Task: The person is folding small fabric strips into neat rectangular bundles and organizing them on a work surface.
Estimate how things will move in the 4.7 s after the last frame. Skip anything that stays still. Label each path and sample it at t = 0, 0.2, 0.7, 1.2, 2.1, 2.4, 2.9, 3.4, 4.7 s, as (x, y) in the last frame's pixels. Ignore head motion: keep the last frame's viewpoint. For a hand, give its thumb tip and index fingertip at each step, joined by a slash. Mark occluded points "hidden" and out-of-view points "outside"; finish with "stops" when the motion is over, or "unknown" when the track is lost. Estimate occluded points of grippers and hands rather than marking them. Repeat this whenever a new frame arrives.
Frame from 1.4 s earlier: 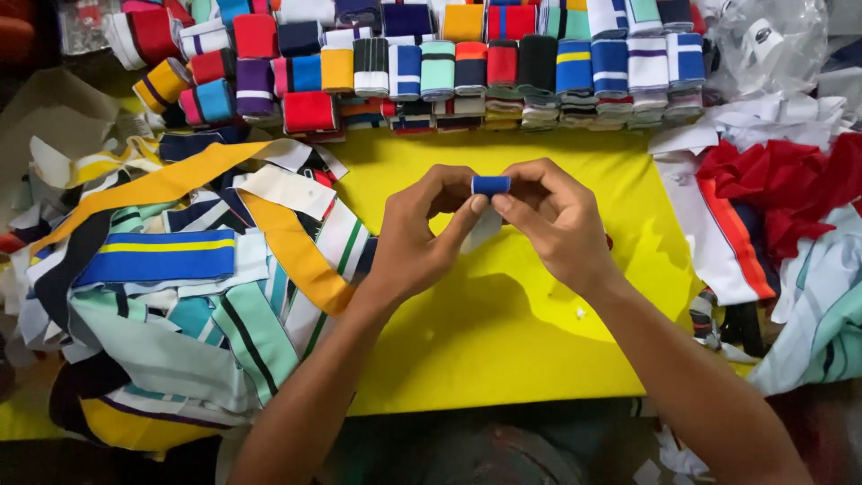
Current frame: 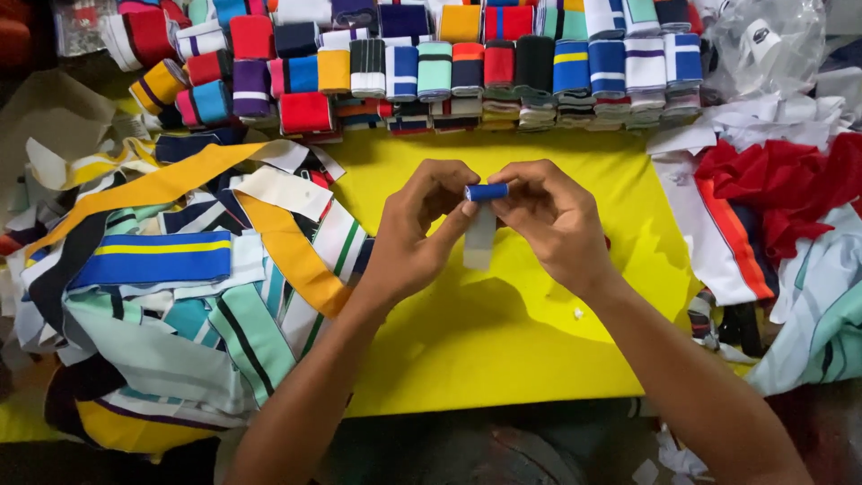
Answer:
left hand: (474, 206)/(476, 179) (451, 190)/(469, 173) (470, 194)/(468, 171) (473, 193)/(474, 167) (470, 198)/(475, 174) (468, 197)/(472, 174) (478, 200)/(472, 168) (472, 203)/(473, 179) (480, 201)/(472, 192)
right hand: (500, 208)/(497, 180) (507, 204)/(498, 184) (492, 200)/(495, 156) (481, 209)/(482, 151) (501, 200)/(498, 176) (509, 200)/(498, 176) (499, 199)/(489, 183) (498, 202)/(489, 181) (486, 209)/(500, 177)

